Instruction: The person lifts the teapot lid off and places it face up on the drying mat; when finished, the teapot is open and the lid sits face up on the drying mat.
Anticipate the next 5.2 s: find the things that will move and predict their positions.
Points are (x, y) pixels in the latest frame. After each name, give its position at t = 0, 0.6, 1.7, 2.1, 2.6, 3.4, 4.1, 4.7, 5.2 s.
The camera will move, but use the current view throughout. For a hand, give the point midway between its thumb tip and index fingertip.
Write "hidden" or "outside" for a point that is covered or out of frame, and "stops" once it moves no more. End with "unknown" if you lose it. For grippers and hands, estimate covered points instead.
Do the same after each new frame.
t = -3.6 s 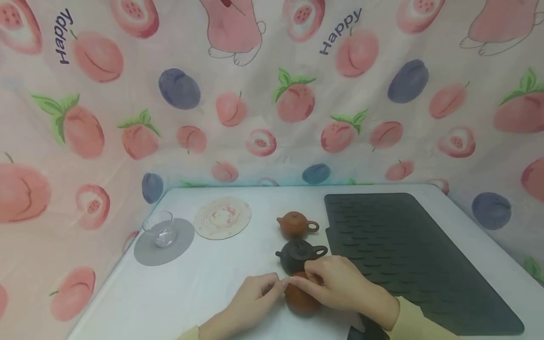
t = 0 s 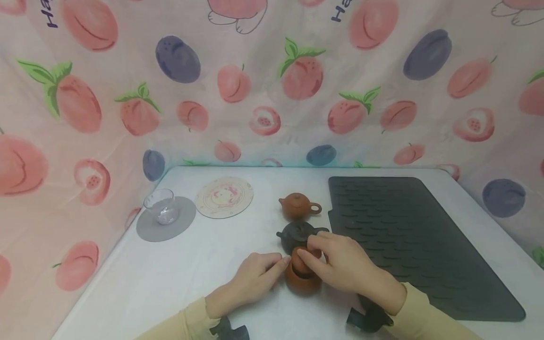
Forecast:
brown clay teapot lid: (303, 259) (303, 252) (307, 249) (308, 245) (309, 247) stops
right hand: (308, 257) (310, 248) (311, 240) (306, 231) (303, 233) (304, 233) (303, 235) (303, 235) (300, 250)

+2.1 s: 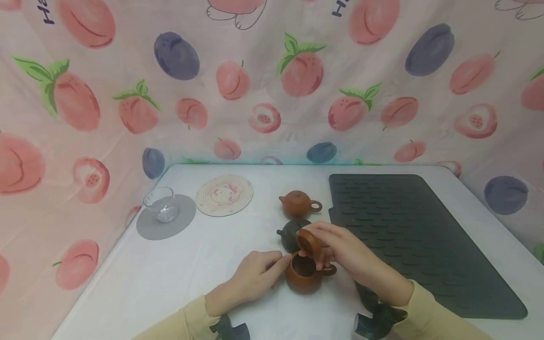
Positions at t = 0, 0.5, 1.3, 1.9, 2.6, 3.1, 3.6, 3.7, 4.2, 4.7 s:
brown clay teapot lid: (309, 244) (309, 245) (310, 245) (309, 247) (310, 247) (313, 246) (316, 244) stops
right hand: (306, 229) (304, 231) (304, 231) (304, 233) (303, 233) (300, 248) (302, 246) (304, 245) stops

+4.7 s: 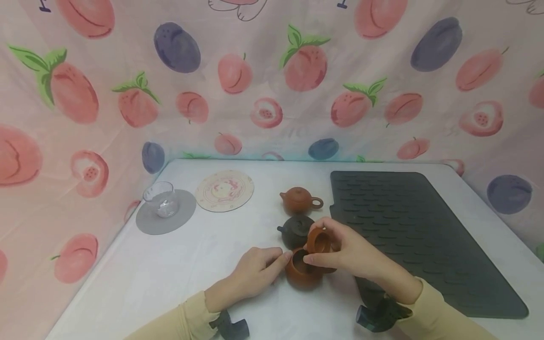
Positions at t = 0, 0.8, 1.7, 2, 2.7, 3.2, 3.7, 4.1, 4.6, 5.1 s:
brown clay teapot lid: (321, 243) (320, 241) (320, 236) (327, 230) (331, 223) (340, 215) (340, 215) (342, 213) (350, 207) (361, 201)
right hand: (308, 246) (303, 239) (310, 233) (315, 233) (321, 225) (331, 216) (332, 215) (334, 214) (341, 208) (353, 200)

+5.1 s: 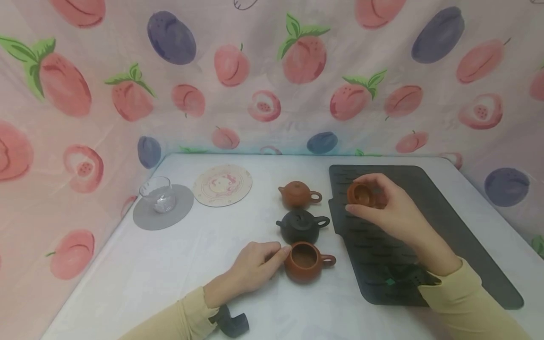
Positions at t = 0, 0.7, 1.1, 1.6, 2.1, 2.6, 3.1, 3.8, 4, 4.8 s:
brown clay teapot lid: (360, 195) (366, 192) (369, 191) (375, 187) (383, 185) (388, 184) (394, 182) (396, 187) (399, 188) (408, 191)
right hand: (352, 195) (357, 190) (362, 187) (368, 186) (374, 184) (379, 183) (385, 182) (386, 185) (389, 186) (401, 189)

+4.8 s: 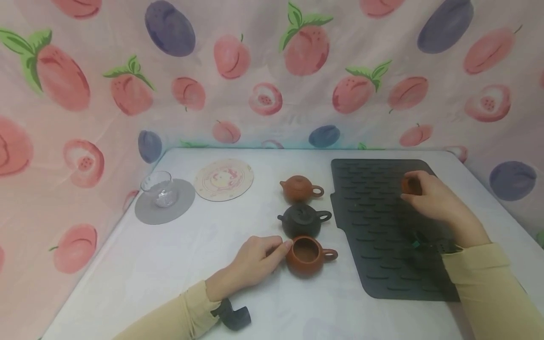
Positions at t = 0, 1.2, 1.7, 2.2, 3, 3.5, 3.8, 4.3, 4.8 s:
brown clay teapot lid: (411, 186) (429, 191) (436, 199) (439, 202) (434, 203) (435, 201) (435, 201) (437, 203) (438, 206)
right hand: (404, 184) (422, 192) (431, 203) (436, 205) (426, 204) (425, 202) (427, 200) (428, 186) (403, 181)

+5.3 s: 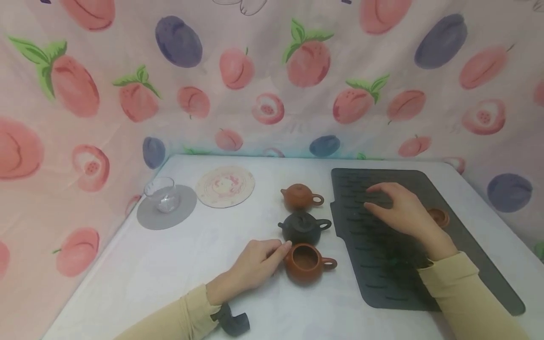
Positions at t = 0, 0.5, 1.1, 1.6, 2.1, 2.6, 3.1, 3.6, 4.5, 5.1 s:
left hand: (285, 253) (282, 241) (284, 223) stops
right hand: (368, 198) (346, 201) (314, 209) (303, 219) stops

